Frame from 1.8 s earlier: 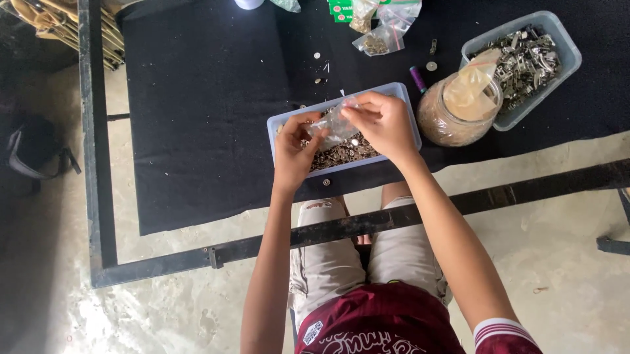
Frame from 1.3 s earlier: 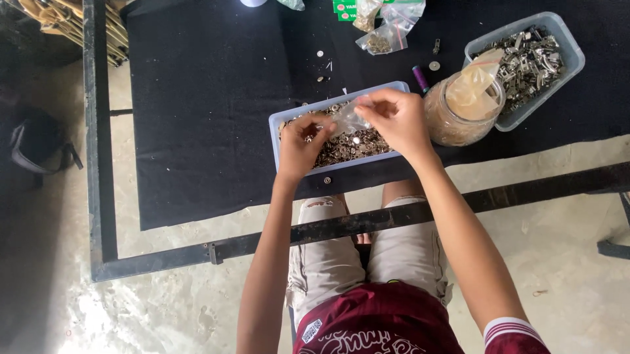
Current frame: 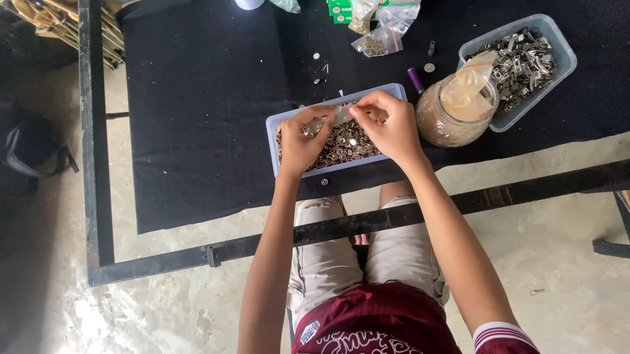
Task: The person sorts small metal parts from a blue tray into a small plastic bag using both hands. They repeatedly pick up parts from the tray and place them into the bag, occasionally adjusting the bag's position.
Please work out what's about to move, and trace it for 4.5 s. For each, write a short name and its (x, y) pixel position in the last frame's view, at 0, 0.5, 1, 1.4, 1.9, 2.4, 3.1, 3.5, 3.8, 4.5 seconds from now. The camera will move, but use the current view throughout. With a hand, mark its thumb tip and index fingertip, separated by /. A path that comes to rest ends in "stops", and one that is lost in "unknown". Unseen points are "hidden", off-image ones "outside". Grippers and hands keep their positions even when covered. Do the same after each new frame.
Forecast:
left hand: (335, 114)/(339, 111) (343, 114)/(344, 111) (343, 122)/(345, 111) (355, 129)/(358, 109) (354, 126)/(341, 114) (348, 128)/(334, 115) (335, 116)/(327, 95) (334, 119)/(331, 97) (338, 118)/(330, 101) (332, 113)/(328, 101)
right hand: (355, 110)/(357, 104) (352, 118)/(351, 116) (350, 123)/(341, 116) (344, 128)/(336, 127) (353, 131)/(336, 123) (339, 125)/(330, 113) (340, 137)/(353, 111) (342, 124)/(339, 116) (348, 116)/(341, 110) (337, 146)/(342, 120)

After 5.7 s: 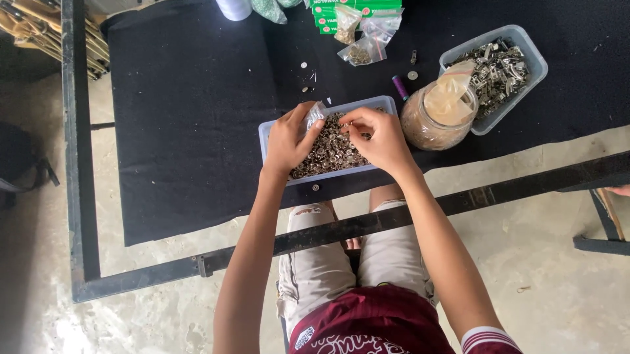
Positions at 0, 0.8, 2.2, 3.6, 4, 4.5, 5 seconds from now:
small clear plastic bag: (315, 116) (322, 135) (321, 143) (318, 148) (313, 148) (304, 146) (315, 149)
left hand: (324, 122)/(321, 105) (326, 141)/(328, 127) (321, 149)/(331, 132) (323, 154)/(325, 138) (310, 148)/(324, 132) (309, 145)/(319, 128) (330, 156)/(327, 137)
right hand: (349, 129)/(339, 119) (344, 124)/(340, 119) (338, 146)/(338, 131) (343, 144)/(336, 140) (328, 144)/(326, 139) (337, 139)/(332, 127) (340, 138)/(334, 125)

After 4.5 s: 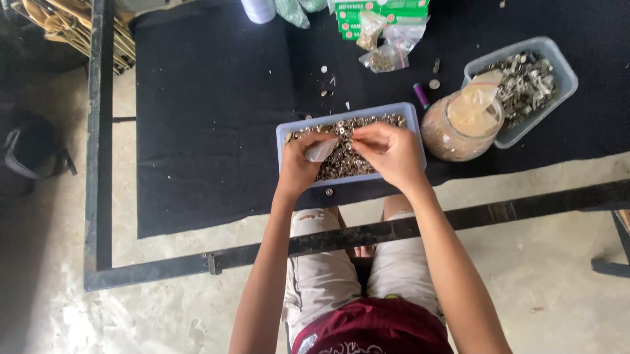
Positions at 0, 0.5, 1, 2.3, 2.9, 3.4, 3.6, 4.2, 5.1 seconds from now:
small clear plastic bag: (321, 150) (331, 154) (324, 150) (322, 133) (336, 153) (335, 152) (337, 148) (337, 139) (312, 129)
left hand: (326, 149)/(337, 134) (346, 162)/(344, 143) (328, 152)/(334, 140) (320, 139)/(330, 127) (352, 164)/(343, 140) (353, 157)/(346, 137) (351, 156)/(344, 135) (339, 145)/(339, 137) (321, 134)/(316, 109)
right hand: (355, 145)/(351, 132) (358, 145)/(353, 131) (360, 147)/(354, 138) (363, 143)/(357, 130) (368, 145)/(357, 136) (354, 151)/(349, 137) (357, 149)/(344, 133) (355, 146)/(355, 116) (356, 148)/(349, 143)

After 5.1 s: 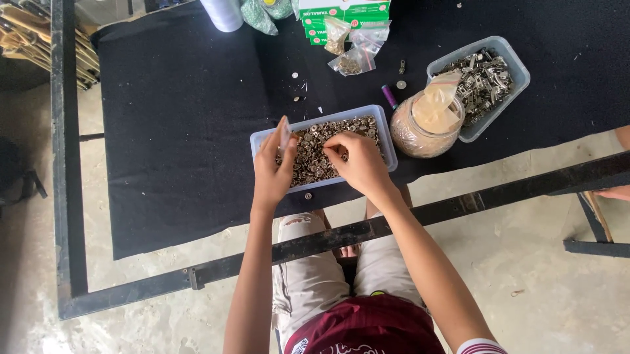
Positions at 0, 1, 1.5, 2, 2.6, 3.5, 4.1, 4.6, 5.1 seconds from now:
small clear plastic bag: (285, 135) (286, 138) (296, 146) (302, 151) (297, 162) (295, 154) (301, 165) (305, 164) (303, 156)
left hand: (293, 139)/(287, 115) (294, 142)/(284, 123) (287, 139)/(301, 140) (320, 158)/(307, 130) (323, 163)/(318, 152) (320, 157)/(310, 142) (328, 173)/(317, 156) (324, 173)/(318, 146) (317, 153)/(317, 140)
right hand: (329, 150)/(323, 146) (327, 144)/(322, 138) (321, 168)/(316, 152) (328, 148)/(319, 138) (321, 155)/(314, 145) (330, 149)/(322, 141) (321, 157)/(316, 148) (311, 178)/(310, 165) (321, 159)/(312, 151)

